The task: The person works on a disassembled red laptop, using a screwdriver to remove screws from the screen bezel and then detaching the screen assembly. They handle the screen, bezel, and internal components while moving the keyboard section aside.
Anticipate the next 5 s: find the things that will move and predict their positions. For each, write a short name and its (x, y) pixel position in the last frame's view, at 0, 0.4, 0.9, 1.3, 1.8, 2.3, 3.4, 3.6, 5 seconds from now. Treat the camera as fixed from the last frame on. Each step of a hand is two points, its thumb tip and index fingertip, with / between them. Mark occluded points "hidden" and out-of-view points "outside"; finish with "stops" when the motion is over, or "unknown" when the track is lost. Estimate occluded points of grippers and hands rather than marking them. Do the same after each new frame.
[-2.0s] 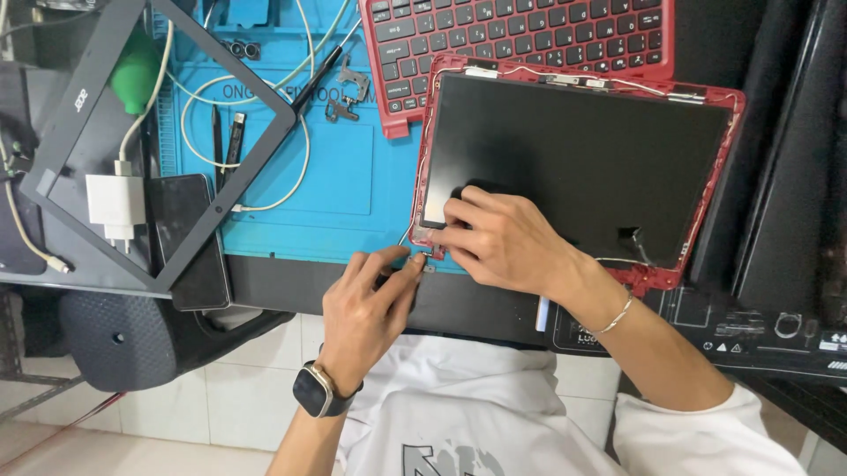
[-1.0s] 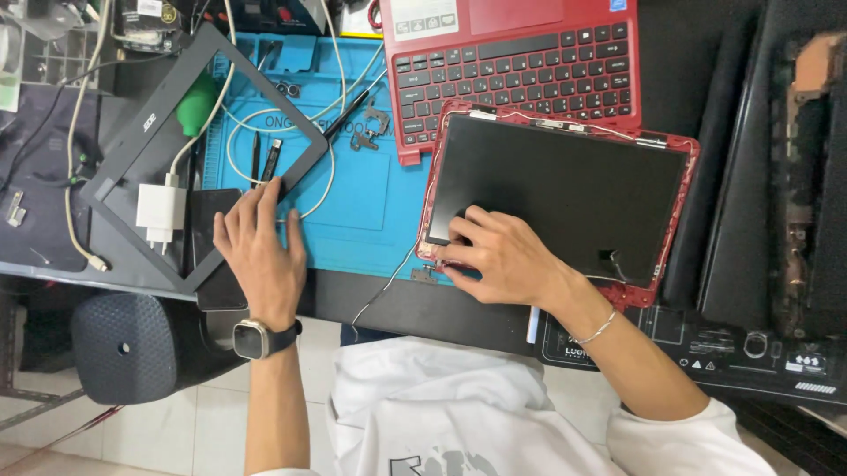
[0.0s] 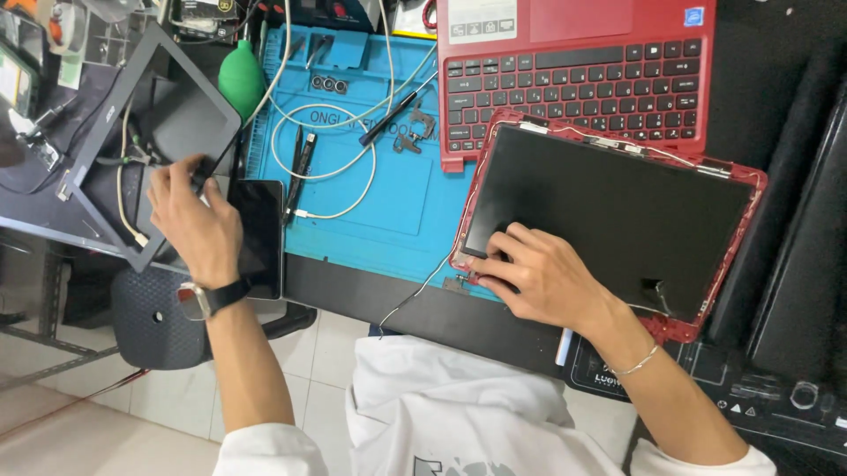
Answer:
black screen bezel frame: (148, 145) (181, 149) stops
black-handled screwdriver: (397, 110) (395, 111) (371, 105) (420, 63) (404, 38) (676, 105) (418, 235) (407, 246) (398, 271)
red laptop screen assembly: (609, 222) (607, 225) (606, 225) (583, 224) (570, 221) (589, 221) stops
left hand: (212, 187)/(202, 165) (382, 135)/(374, 116) (337, 143)/(334, 143) (434, 114)/(413, 124) (446, 109)/(407, 108) (638, 118)/(616, 111) (371, 241)/(376, 227) (361, 255)/(366, 240) (361, 302)/(368, 271)
right hand: (482, 286)/(473, 269) (482, 287)/(475, 271) (479, 283)/(470, 266) (476, 286)/(456, 266) (475, 286)/(464, 274) (469, 290)/(464, 273) (481, 262)/(479, 241) (485, 254)/(481, 238) (505, 231)/(502, 214)

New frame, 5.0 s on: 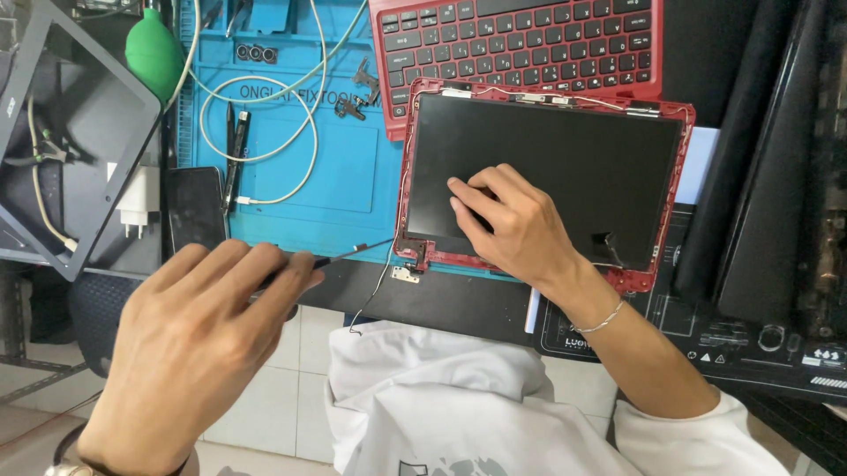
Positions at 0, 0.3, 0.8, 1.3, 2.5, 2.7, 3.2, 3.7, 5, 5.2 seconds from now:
black-handled screwdriver: (331, 259) (333, 263) (349, 264) (383, 257) hidden hidden hidden hidden (387, 219) (381, 225)
left hand: (297, 296)/(300, 262) (306, 294)/(303, 267) (309, 304)/(319, 267) (359, 302)/(342, 279) (364, 306)/(348, 299) (357, 304)/(358, 288) (357, 297)/(337, 298) (334, 305)/(332, 295) (357, 248)/(329, 243) (351, 252)/(321, 248)
right hand: (456, 205)/(450, 187) (464, 200)/(454, 180) (425, 265)/(413, 254) (427, 268)/(421, 256) (427, 268)/(421, 254) (426, 266)/(420, 254) (426, 269)/(418, 256) (442, 261)/(423, 230) (466, 204)/(460, 181) (461, 210)/(456, 199)

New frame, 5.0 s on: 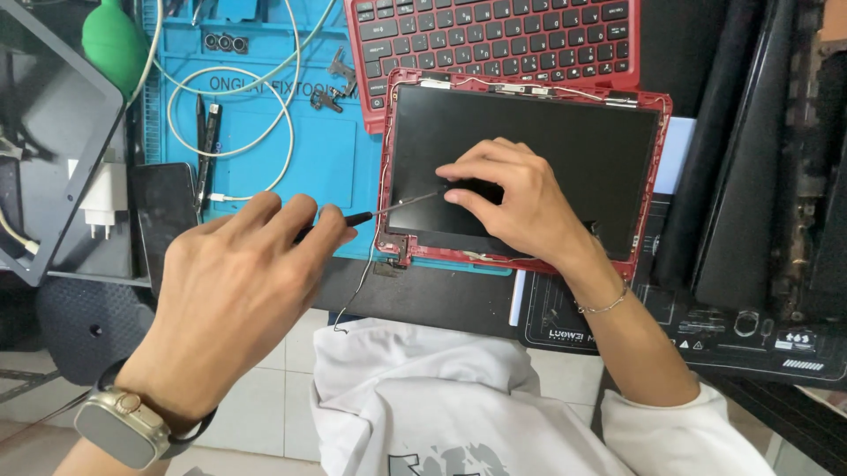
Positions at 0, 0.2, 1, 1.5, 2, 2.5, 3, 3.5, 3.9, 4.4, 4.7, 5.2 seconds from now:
black-handled screwdriver: (371, 214) (364, 220) (334, 258) (353, 272) hidden hidden hidden hidden hidden (328, 229) (291, 181) (296, 183)
left hand: (341, 244)/(311, 239) (334, 248)/(304, 244) (294, 295)/(287, 274) (302, 315)/(309, 294) (340, 330)/(346, 307) (368, 306)/(371, 288) (372, 302)/(364, 298) (369, 299)/(369, 283) (351, 294)/(344, 290) (306, 264)/(292, 252) (272, 212)/(263, 221) (375, 256)/(377, 255)
right hand: (451, 199)/(445, 176) (446, 206)/(440, 194) (421, 246)/(423, 229) (422, 258)/(410, 247) (422, 256)/(410, 247) (427, 254)/(414, 247) (425, 257)/(419, 249) (427, 257)/(418, 249) (425, 256)/(417, 247) (434, 235)/(421, 219) (453, 185)/(449, 158) (418, 268)/(405, 244)

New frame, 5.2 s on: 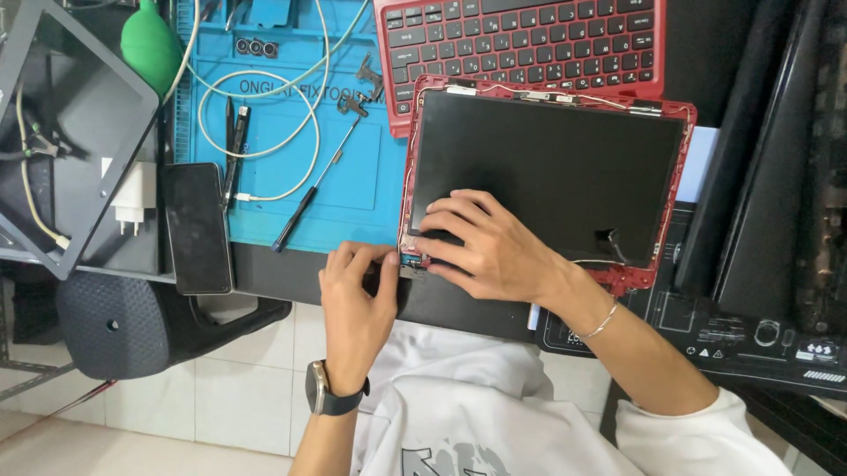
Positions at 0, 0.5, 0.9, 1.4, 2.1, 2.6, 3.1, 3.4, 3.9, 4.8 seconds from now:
left hand: (393, 257)/(394, 255) (379, 248)/(379, 252) (386, 252)/(389, 245) (398, 303)/(400, 262) (393, 290)/(396, 275) (405, 303)/(408, 276) (388, 304)/(396, 272) (399, 289)/(402, 275) (389, 286)/(390, 277) (381, 273)/(384, 259)
right hand: (436, 270)/(423, 246) (433, 269)/(427, 254) (433, 270)/(427, 253) (431, 267)/(425, 252) (431, 269)/(402, 252) (432, 268)/(408, 258) (434, 269)/(403, 259) (434, 270)/(403, 260) (436, 268)/(405, 258) (435, 263)/(434, 258)

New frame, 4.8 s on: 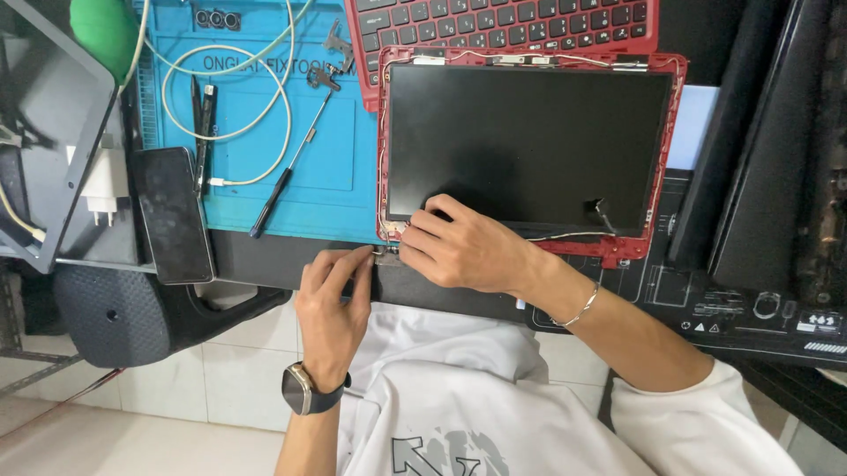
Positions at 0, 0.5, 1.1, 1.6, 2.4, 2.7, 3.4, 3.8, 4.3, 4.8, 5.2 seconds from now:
red laptop screen assembly: (529, 152) (527, 159) (528, 158) (533, 159) (528, 157) (543, 150) (553, 196) (552, 240) (553, 303) (553, 288) (561, 298)
left hand: (366, 262)/(368, 248) (392, 279)/(388, 277) (412, 290)/(406, 278) (392, 298)/(389, 298) (394, 267)/(390, 254) (395, 258)/(392, 246) (386, 255)/(381, 237) (383, 266)/(377, 248) (366, 265)/(371, 248) (385, 281)/(381, 279) (382, 281)/(376, 287)
right hand: (419, 250)/(418, 245) (415, 264)/(416, 252) (422, 260)/(417, 253) (419, 263)/(417, 249) (526, 156)/(547, 41) (532, 158)/(571, 35) (524, 216)/(596, 140) (521, 258)/(588, 220) (540, 322)/(564, 320) (515, 299)/(564, 284) (524, 305)/(567, 290)

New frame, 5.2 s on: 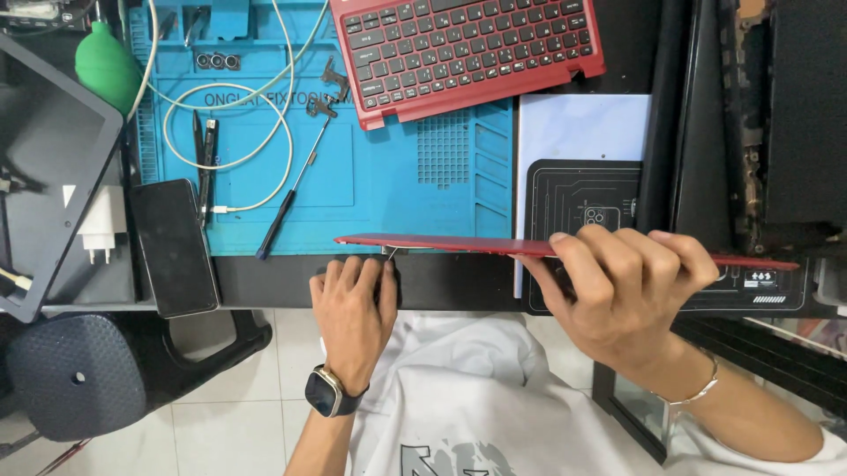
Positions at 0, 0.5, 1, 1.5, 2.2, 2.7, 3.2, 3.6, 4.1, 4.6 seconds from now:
red laptop screen assembly: (556, 251) (528, 161) (479, 137) (475, 245) (470, 161) (467, 156) (465, 155) (446, 152) stops
metal hinge bracket: (328, 93) (328, 93) (328, 93) (328, 93) (328, 93) (316, 78) (431, 150) (519, 219) (537, 257) (542, 250)
left hand: (388, 269)/(383, 275) (380, 198)/(372, 194) (354, 161)/(353, 166) (351, 258)/(347, 261) (323, 140)/(320, 136) (315, 97)/(303, 87) (399, 153)/(407, 137) (506, 256)/(533, 217) (494, 278)/(534, 238) (534, 286)/(557, 260)
right hand: (523, 269)/(560, 240) (637, 180)/(762, 92) (601, 187)/(624, 135) (580, 277)/(590, 235) (565, 211)/(581, 170) (561, 202)/(578, 165) (569, 200)/(586, 163) (537, 248)/(542, 219) (560, 258)/(549, 255) (549, 243)/(548, 224)

